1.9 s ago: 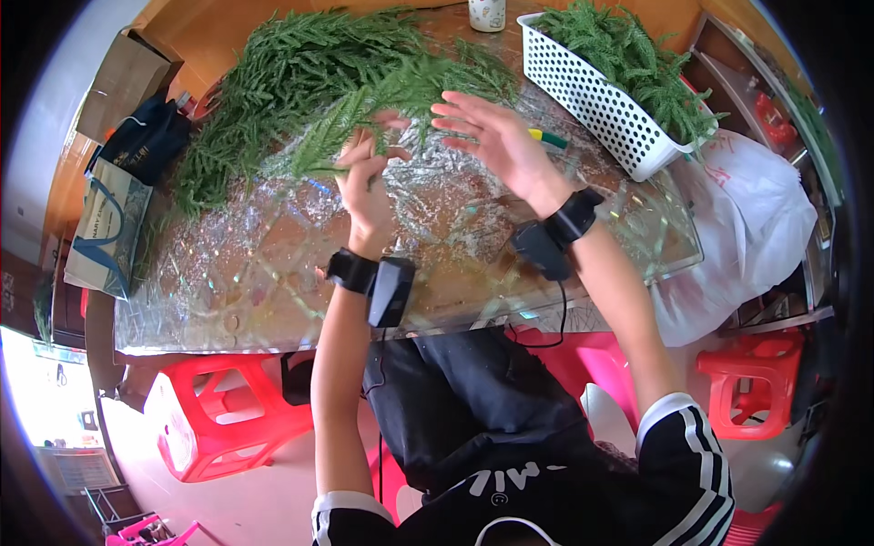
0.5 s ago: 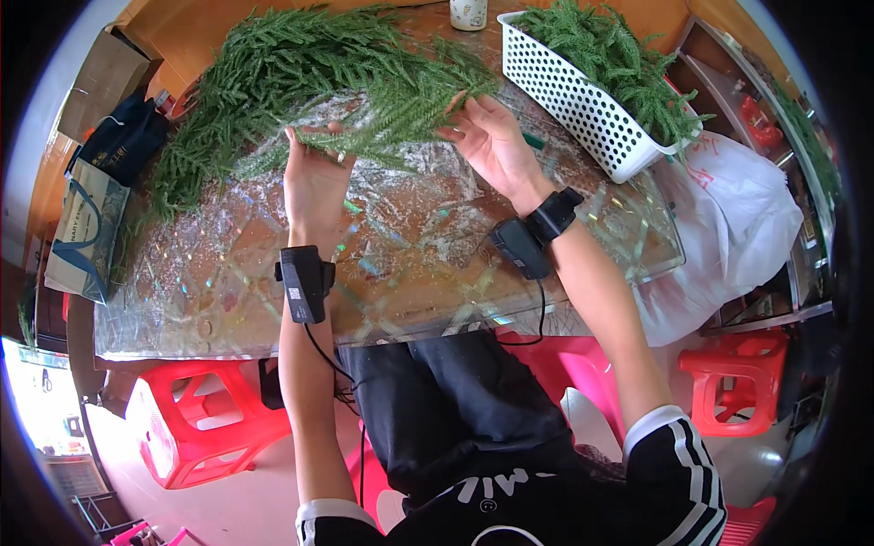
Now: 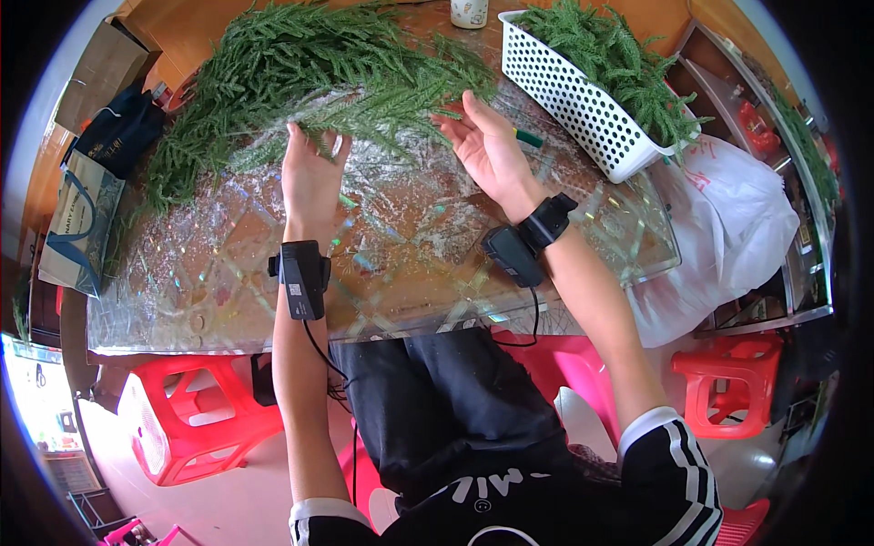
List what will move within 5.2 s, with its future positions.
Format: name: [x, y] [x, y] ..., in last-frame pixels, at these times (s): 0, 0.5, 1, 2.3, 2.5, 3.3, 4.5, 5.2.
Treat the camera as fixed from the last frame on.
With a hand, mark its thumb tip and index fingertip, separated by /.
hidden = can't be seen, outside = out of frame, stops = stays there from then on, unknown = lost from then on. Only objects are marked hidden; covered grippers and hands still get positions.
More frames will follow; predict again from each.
green artificial pine sprig: [389, 112] [391, 108] [403, 133] [419, 127] [419, 125] [423, 146] [408, 137] [411, 170]
left hand: [286, 126]/[308, 124] [300, 127]/[322, 128] [302, 116]/[328, 119] [410, 159]/[407, 126] [391, 154]/[400, 130] [387, 162]/[401, 151] [392, 153]/[394, 141] [377, 154]/[392, 140]
right hand: [471, 97]/[457, 100] [466, 103]/[464, 104] [469, 97]/[461, 98] [421, 130]/[425, 121] [421, 132]/[424, 121] [421, 137]/[422, 119] [425, 147]/[418, 126] [423, 157]/[416, 157]

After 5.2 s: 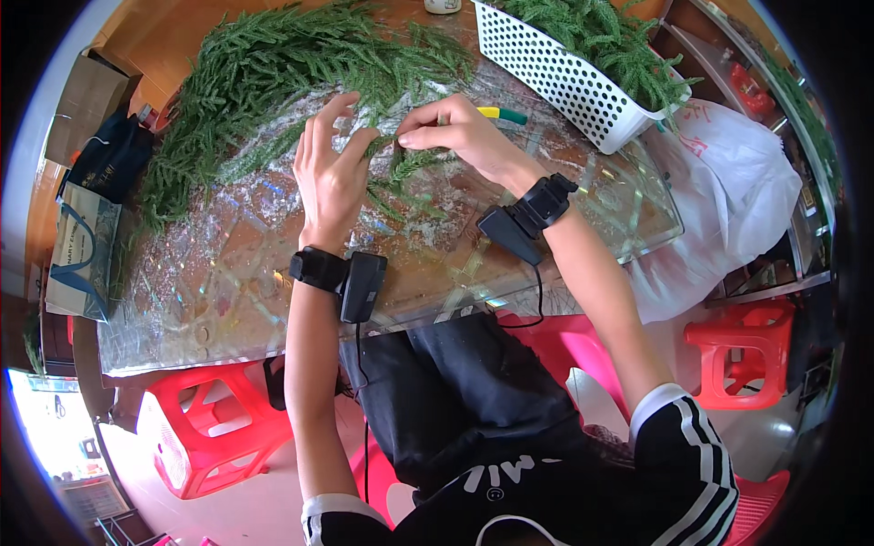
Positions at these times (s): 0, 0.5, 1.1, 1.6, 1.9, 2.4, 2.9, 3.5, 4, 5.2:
green artificial pine sprig: [395, 161] [396, 159] [406, 164] [402, 161] [389, 154] [385, 107] [398, 119] [389, 113] [391, 136] [403, 147]
left hand: [359, 149]/[371, 134] [355, 154]/[368, 137] [381, 169]/[406, 132] [382, 163]/[398, 135] [378, 151]/[372, 133] [385, 109]/[388, 122] [385, 129]/[376, 118] [371, 135]/[372, 122] [358, 137]/[372, 120] [377, 143]/[398, 124]
right hand: [405, 147]/[399, 147] [404, 135]/[393, 142] [414, 151]/[402, 149] [410, 151]/[400, 144] [393, 150]/[385, 139] [407, 127]/[402, 122] [415, 134]/[423, 129] [409, 119]/[404, 108] [406, 127]/[398, 129] [411, 146]/[409, 151]

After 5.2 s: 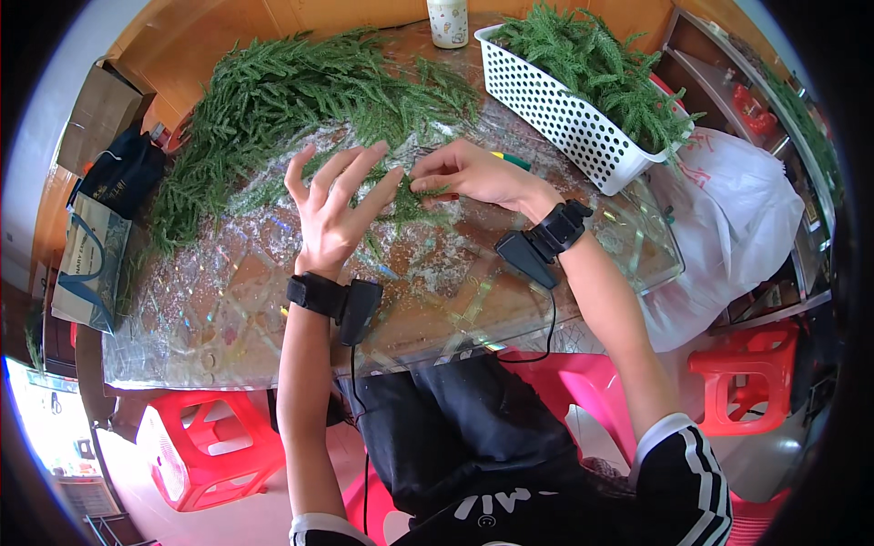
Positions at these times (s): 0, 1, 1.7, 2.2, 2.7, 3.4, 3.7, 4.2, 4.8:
green artificial pine sprig: [406, 194] [387, 172] [393, 170] [396, 162] [398, 160] [395, 154] [396, 158] [393, 161] [394, 181]
left hand: [380, 189]/[400, 172] [384, 174]/[392, 192] [382, 160]/[396, 179] [383, 164]/[393, 186] [389, 170]/[404, 181] [385, 177]/[379, 162] [378, 175]/[376, 162] [364, 175]/[373, 159] [356, 174]/[372, 159]
right hand: [414, 192]/[411, 196] [417, 181]/[406, 177] [412, 179]/[411, 160] [415, 171]/[412, 164] [418, 172]/[413, 169] [417, 158]/[409, 145] [418, 160]/[409, 147] [416, 165]/[408, 152] [405, 170]/[403, 165]

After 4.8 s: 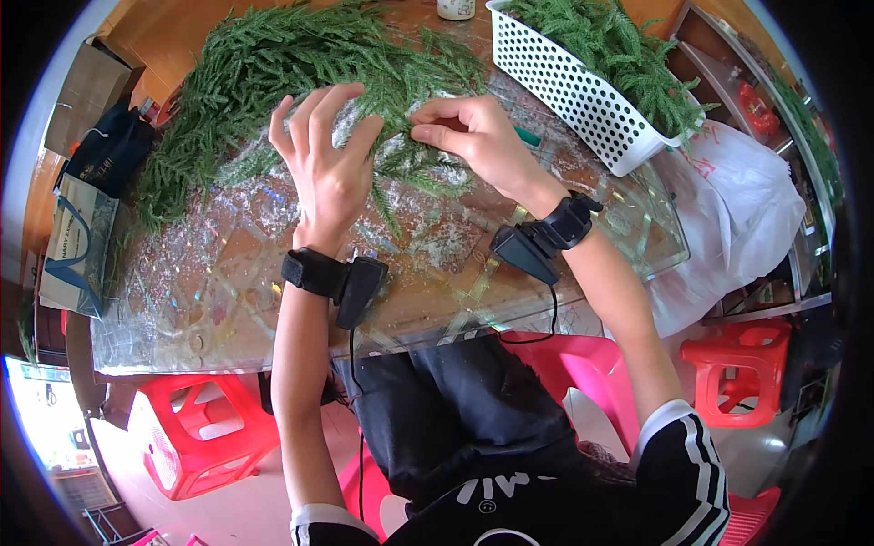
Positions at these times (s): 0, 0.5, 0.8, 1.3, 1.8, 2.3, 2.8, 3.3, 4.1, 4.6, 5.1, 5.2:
green artificial pine sprig: [399, 147] [407, 160] [413, 176] [423, 176] [432, 188] [419, 171] [390, 140] [392, 133] [411, 137] [408, 125] stops
left hand: [357, 139]/[376, 123] [377, 145]/[387, 129] [394, 160]/[402, 146] [400, 162]/[407, 148] [405, 169]/[419, 149] [397, 148]/[396, 136] [380, 130]/[380, 120] [386, 125]/[387, 122] [393, 130]/[394, 132] [391, 130]/[388, 122] [383, 126]/[375, 119] [385, 128]/[376, 120]
right hand: [412, 136]/[409, 131] [417, 131]/[409, 140] [421, 148]/[430, 157] [424, 157]/[434, 159] [434, 163]/[423, 174] [421, 154]/[410, 156] [403, 141]/[408, 140] [411, 138]/[418, 141] [419, 142]/[403, 107] [433, 119]/[432, 113] [438, 114]/[440, 109] [437, 115]/[439, 110]

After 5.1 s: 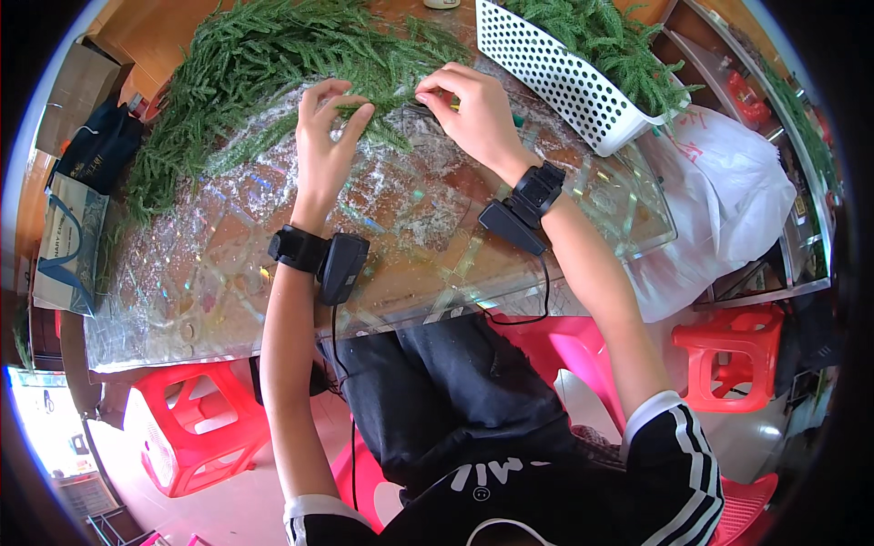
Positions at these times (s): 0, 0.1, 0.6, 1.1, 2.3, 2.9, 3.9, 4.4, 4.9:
green artificial pine sprig: [389, 101] [391, 102] [394, 109] [394, 111] [400, 114] [366, 85] [358, 80] stops
pliers with yellow-green handles: [516, 120] [516, 120] [516, 120] [516, 120] [516, 120] [516, 120] [449, 118] [437, 88] [443, 68]
left hand: [368, 110]/[361, 103] [370, 111]/[362, 104] [382, 125]/[377, 115] [384, 123]/[381, 115] [393, 130]/[394, 121] [329, 102]/[326, 99] [315, 98]/[313, 96] [315, 96]/[313, 94] unknown
right hand: [422, 97]/[424, 92] [421, 98]/[423, 92] [418, 107]/[418, 101] [416, 112]/[413, 106] [410, 118]/[407, 116] [465, 76]/[473, 78] [452, 128]/[470, 120] [444, 91]/[461, 93] [461, 52]/[441, 76]

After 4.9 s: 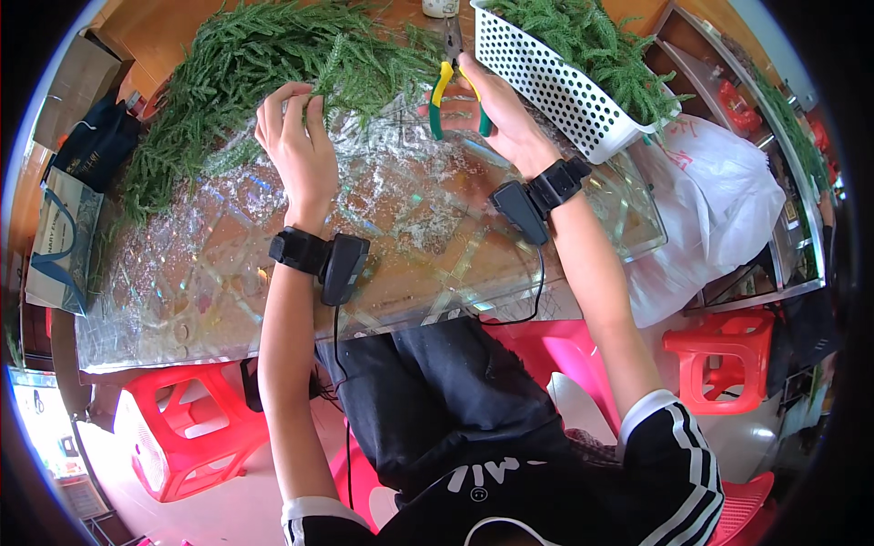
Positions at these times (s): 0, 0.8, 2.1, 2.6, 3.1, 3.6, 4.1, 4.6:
green artificial pine sprig: [360, 82] [356, 84] [375, 88] [373, 91] [375, 95] [382, 91] [378, 94] [383, 99]
pliers with yellow-green handles: [453, 75] [434, 82] [449, 76] [442, 82] [432, 88] [426, 96] [424, 93] [451, 66]
right hand: [464, 61]/[443, 83] [438, 109]/[435, 99] [451, 103]/[457, 73] [448, 107]/[450, 77] [441, 114]/[437, 80] [437, 122]/[428, 89] [433, 123]/[422, 86] [445, 104]/[439, 79]

